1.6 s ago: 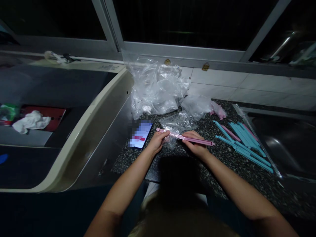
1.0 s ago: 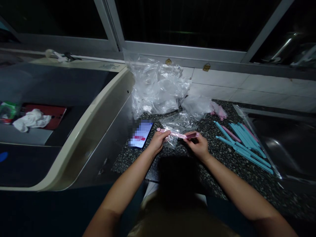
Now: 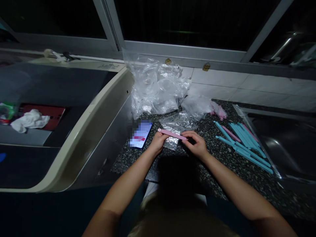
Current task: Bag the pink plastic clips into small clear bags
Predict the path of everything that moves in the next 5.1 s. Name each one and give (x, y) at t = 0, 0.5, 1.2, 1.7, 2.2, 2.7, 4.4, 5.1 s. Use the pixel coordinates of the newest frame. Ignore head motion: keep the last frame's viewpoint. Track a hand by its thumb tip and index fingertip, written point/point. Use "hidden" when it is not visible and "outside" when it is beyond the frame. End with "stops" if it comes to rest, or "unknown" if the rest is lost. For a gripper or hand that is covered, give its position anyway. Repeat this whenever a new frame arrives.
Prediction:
left hand: (172, 135)/(171, 135) (175, 135)/(172, 136) (176, 136)/(173, 137) (171, 132)/(170, 137) (170, 131)/(169, 132) (170, 130)/(169, 132) (167, 130)/(164, 132) (171, 132)/(170, 134)
right hand: (183, 140)/(182, 137) (182, 140)/(179, 137) (182, 139)/(179, 136) (184, 137)/(181, 133) (184, 138)/(180, 134) (183, 139)/(180, 134) (176, 135)/(177, 135) (178, 139)/(179, 139)

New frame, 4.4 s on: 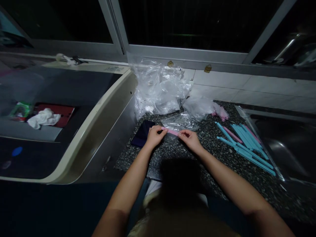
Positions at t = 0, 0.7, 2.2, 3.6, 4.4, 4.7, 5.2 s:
pink plastic sealing clip: (173, 132) (175, 135) (176, 135) (178, 132) (178, 130) (177, 131) (184, 133)
small clear plastic bag: (171, 137) (173, 138) (174, 139) (177, 137) (176, 135) (176, 136) (182, 135)
left hand: (168, 130)/(165, 132) (172, 131)/(171, 134) (174, 133)/(171, 136) (175, 134)/(172, 135) (173, 131)/(171, 133) (173, 132)/(171, 132) (182, 132)/(179, 133)
right hand: (177, 134)/(178, 135) (178, 139)/(180, 139) (180, 138)/(180, 140) (181, 136)/(181, 133) (180, 138)/(181, 139) (184, 134)/(184, 129) (190, 136)/(191, 134)

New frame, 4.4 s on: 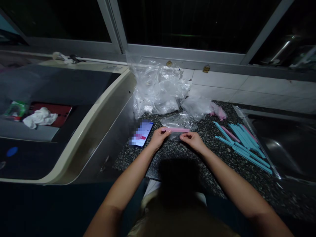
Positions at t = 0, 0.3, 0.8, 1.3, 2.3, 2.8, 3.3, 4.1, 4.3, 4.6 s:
pink plastic sealing clip: (177, 130) (176, 130) (182, 132) (204, 118) (221, 110) stops
small clear plastic bag: (175, 135) (175, 135) (182, 135) (201, 123) (214, 110) stops
small clear plastic bag: (179, 120) (179, 120) (179, 120) (179, 120) (179, 120) (179, 120) (179, 120) (180, 125) (181, 127) (187, 142)
left hand: (172, 131)/(170, 132) (172, 131)/(170, 131) (181, 132)/(178, 133) (199, 123)/(198, 125) (214, 116)/(215, 111) (217, 118)/(216, 113) (203, 120)/(206, 120) unknown
right hand: (179, 137)/(180, 138) (183, 134)/(183, 129) (189, 136)/(189, 134) (210, 124)/(211, 125) (221, 114)/(224, 115) (220, 114)/(223, 116) (219, 113)/(219, 112) (195, 125)/(196, 126) (197, 126)/(197, 128) (202, 131)/(201, 132)

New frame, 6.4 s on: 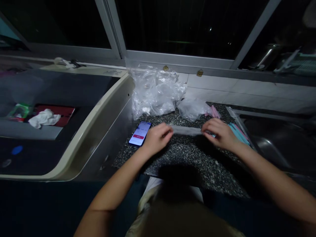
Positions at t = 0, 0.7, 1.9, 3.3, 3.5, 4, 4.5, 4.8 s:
small clear plastic bag: (187, 131) (181, 151) (177, 146) (176, 142) (177, 142) (180, 140) stops
left hand: (172, 132)/(172, 134) (173, 168)/(175, 161) (168, 153)/(168, 154) (163, 148)/(161, 146) (164, 148)/(163, 148) (166, 142)/(167, 142) (164, 143)/(166, 140) (163, 143)/(166, 141)
right hand: (203, 133)/(201, 134) (201, 166)/(194, 165) (191, 155)/(188, 154) (191, 146)/(192, 150) (191, 145)/(192, 150) (194, 146)/(195, 150) (192, 144)/(192, 145) (190, 149)/(190, 148)

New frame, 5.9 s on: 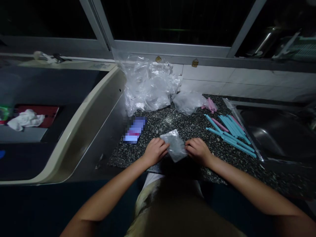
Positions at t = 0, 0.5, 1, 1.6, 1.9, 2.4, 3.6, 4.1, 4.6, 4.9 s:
small clear plastic bag: (175, 145) (176, 152) (176, 144) (177, 141) (177, 141) (176, 140) (178, 133) (177, 135) (178, 137) (177, 133)
left hand: (168, 149)/(169, 147) (166, 152)/(168, 150) (166, 150)/(167, 150) (169, 142)/(166, 145) (167, 142)/(165, 145) (167, 142)/(165, 141) (177, 124)/(175, 127) (177, 127)/(176, 129) (176, 130)/(173, 132) (176, 129)/(173, 130)
right hand: (187, 148)/(186, 149) (184, 151)/(182, 151) (184, 150)/(182, 151) (185, 145)/(188, 150) (183, 144)/(186, 145) (181, 146)/(183, 148) (183, 132)/(184, 134) (182, 131)/(183, 133) (184, 129)/(184, 130) (185, 127)/(185, 129)

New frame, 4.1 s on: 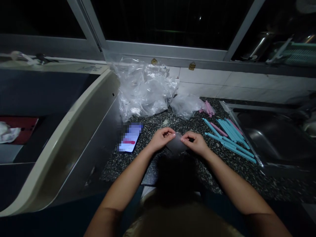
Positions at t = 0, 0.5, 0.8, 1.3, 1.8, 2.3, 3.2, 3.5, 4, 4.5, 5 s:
small clear plastic bag: (176, 144) (178, 146) (176, 141) (176, 139) (174, 138) (173, 135) (171, 138) (172, 140) (172, 142) (165, 136) (171, 141)
pink plastic sealing clip: (218, 129) (218, 129) (218, 129) (218, 129) (218, 129) (218, 129) (174, 133) (175, 133) (176, 134) (171, 130) (175, 133)
left hand: (176, 135)/(175, 136) (175, 138)/(172, 140) (175, 137)/(172, 138) (177, 138)/(174, 139) (175, 135)/(173, 136) (173, 134)/(172, 136) (171, 135)/(172, 133) (172, 136)/(174, 134) (175, 134)/(173, 136) (166, 128)/(165, 129) (173, 132)/(171, 135)
right hand: (181, 139)/(182, 141) (183, 137)/(183, 137) (185, 135)/(185, 136) (185, 134)/(185, 133) (222, 126)/(223, 125) (218, 130)/(220, 129) (181, 134)/(180, 133) (181, 135)/(179, 134) (181, 137)/(180, 136) (184, 136)/(184, 132) (180, 138)/(179, 134)

